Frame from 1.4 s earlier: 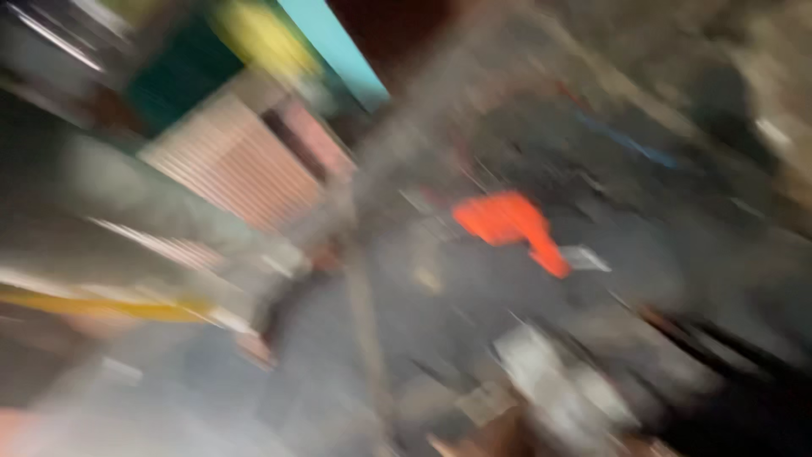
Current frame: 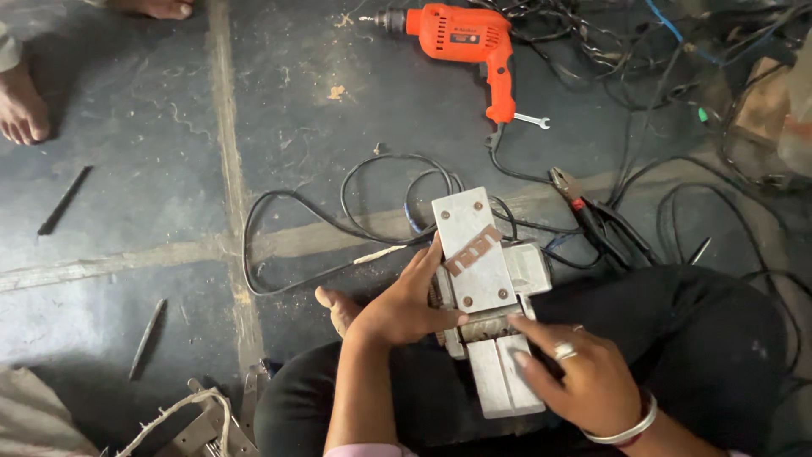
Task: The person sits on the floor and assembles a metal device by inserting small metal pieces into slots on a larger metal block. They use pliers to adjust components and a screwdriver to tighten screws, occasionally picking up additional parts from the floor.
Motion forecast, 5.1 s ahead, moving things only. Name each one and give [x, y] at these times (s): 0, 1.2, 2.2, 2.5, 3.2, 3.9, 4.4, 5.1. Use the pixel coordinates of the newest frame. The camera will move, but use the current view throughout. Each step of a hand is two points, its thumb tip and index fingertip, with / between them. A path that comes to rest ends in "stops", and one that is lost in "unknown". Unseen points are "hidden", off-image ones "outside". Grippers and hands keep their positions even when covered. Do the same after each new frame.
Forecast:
left hand: [464, 324]/[440, 230] [468, 320]/[438, 232] [467, 298]/[438, 232] [466, 294]/[438, 230] [463, 294]/[436, 231] [462, 297]/[437, 234] [463, 298]/[438, 233] [456, 337]/[434, 237]
right hand: [519, 357]/[515, 317] [493, 329]/[499, 317] [487, 326]/[484, 289] [478, 326]/[480, 310] [475, 336]/[480, 321] [501, 330]/[502, 314] [507, 342]/[504, 323] [530, 347]/[531, 324]

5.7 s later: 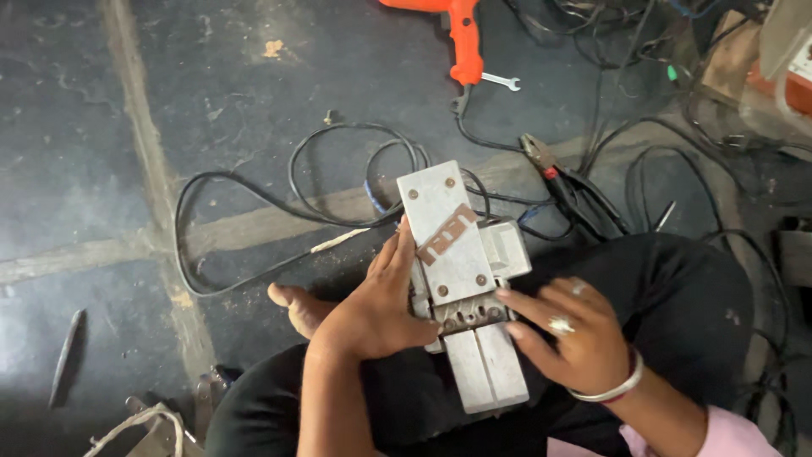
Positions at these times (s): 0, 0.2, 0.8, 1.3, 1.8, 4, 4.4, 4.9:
green-handled screwdriver with yellow shaft: [665, 217] [665, 217] [665, 217] [665, 217] [665, 217] [665, 217] [665, 217] [647, 258]
right hand: [507, 326]/[500, 295] [514, 327]/[502, 301] [524, 326]/[511, 299] [514, 325]/[503, 292] [523, 319]/[511, 298] [558, 199]/[546, 192] [695, 188]/[712, 197] unknown

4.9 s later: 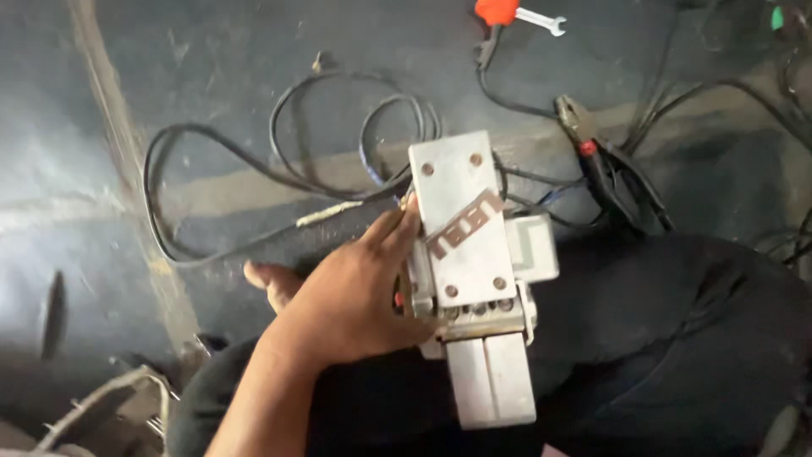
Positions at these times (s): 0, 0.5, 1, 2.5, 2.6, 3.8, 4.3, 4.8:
brown slotted metal blade plate: [463, 225] [463, 225] [463, 225] [463, 225] [463, 225] [509, 354] [500, 348] [528, 395]
green-handled screwdriver with yellow shaft: [694, 275] [651, 359] [676, 334] hidden [601, 190] stops
left hand: [424, 333]/[401, 218] [433, 333]/[409, 202] [438, 335]/[413, 199] [443, 330]/[418, 193] [441, 331]/[417, 193] [440, 339]/[420, 195] [443, 339]/[419, 197] [447, 339]/[419, 199]

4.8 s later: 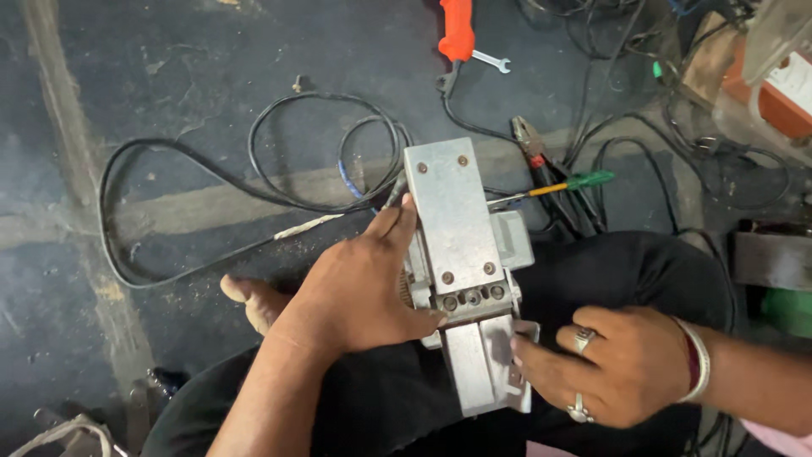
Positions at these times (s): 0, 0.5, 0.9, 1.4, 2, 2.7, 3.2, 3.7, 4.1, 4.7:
brown slotted metal blade plate: [521, 353] [480, 324] [474, 321] [471, 321] [470, 324] [469, 322] [470, 322] [468, 321] [468, 322] hidden
left hand: [438, 322]/[403, 197] [435, 325]/[403, 199] [433, 324]/[403, 200] [431, 327]/[408, 198] [437, 328]/[407, 198] [432, 336]/[403, 202] [432, 338]/[405, 200] [433, 335]/[404, 203] [438, 332]/[401, 199] [439, 332]/[399, 202]
right hand: [542, 369]/[525, 345] [516, 338]/[497, 319] [508, 337]/[496, 314] [498, 340]/[483, 323] [484, 337]/[487, 319] [488, 339]/[486, 320] [492, 344]/[485, 314] [497, 351]/[485, 314] [505, 337]/[486, 321] [519, 306]/[503, 292]

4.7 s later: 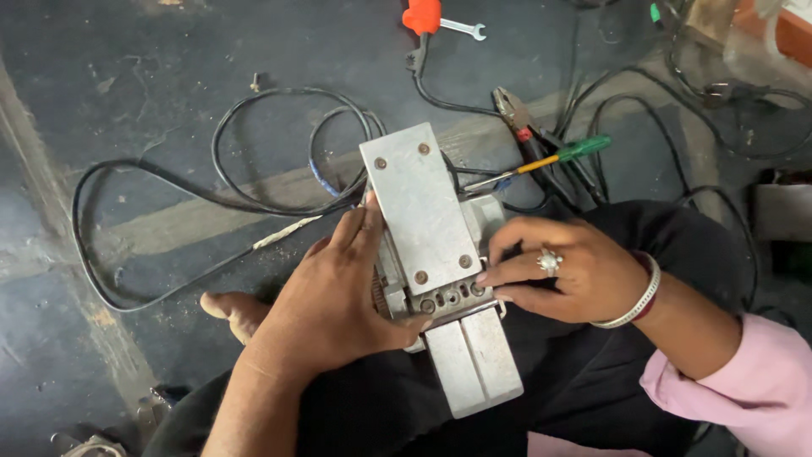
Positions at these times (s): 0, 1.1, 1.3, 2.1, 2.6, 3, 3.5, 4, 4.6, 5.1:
left hand: [421, 331]/[368, 197] [425, 339]/[368, 203] [426, 340]/[370, 201] [424, 335]/[370, 200] [434, 323]/[369, 193] [441, 311]/[364, 188] [452, 324]/[362, 184] [445, 312]/[361, 182] [443, 304]/[365, 179] [442, 305]/[362, 186]
right hand: [505, 295]/[485, 282] [498, 307]/[484, 288] [497, 308]/[483, 290] [496, 306]/[485, 289] [497, 305]/[488, 288] [496, 302]/[492, 289] [500, 309]/[500, 299] [497, 300]/[491, 287] [498, 294]/[486, 282] [483, 310]/[487, 283]

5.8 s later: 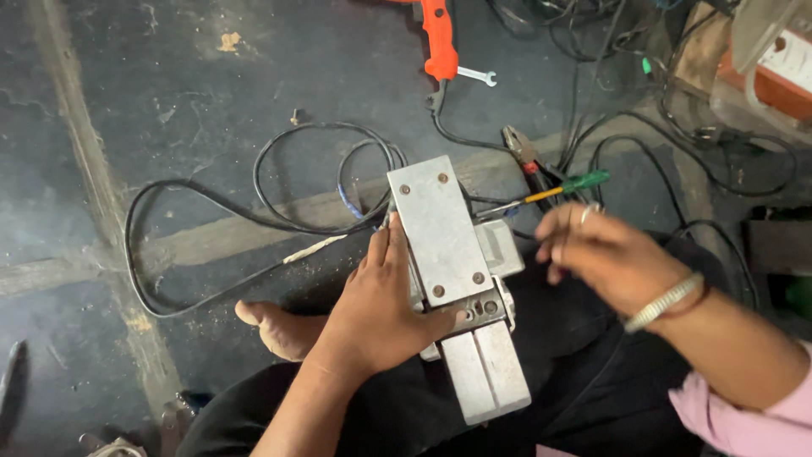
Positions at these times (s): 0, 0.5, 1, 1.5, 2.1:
right hand: [547, 249]/[539, 240] [538, 284]/[520, 270] [515, 313]/[506, 298] [506, 314]/[499, 294] [487, 306]/[498, 294]

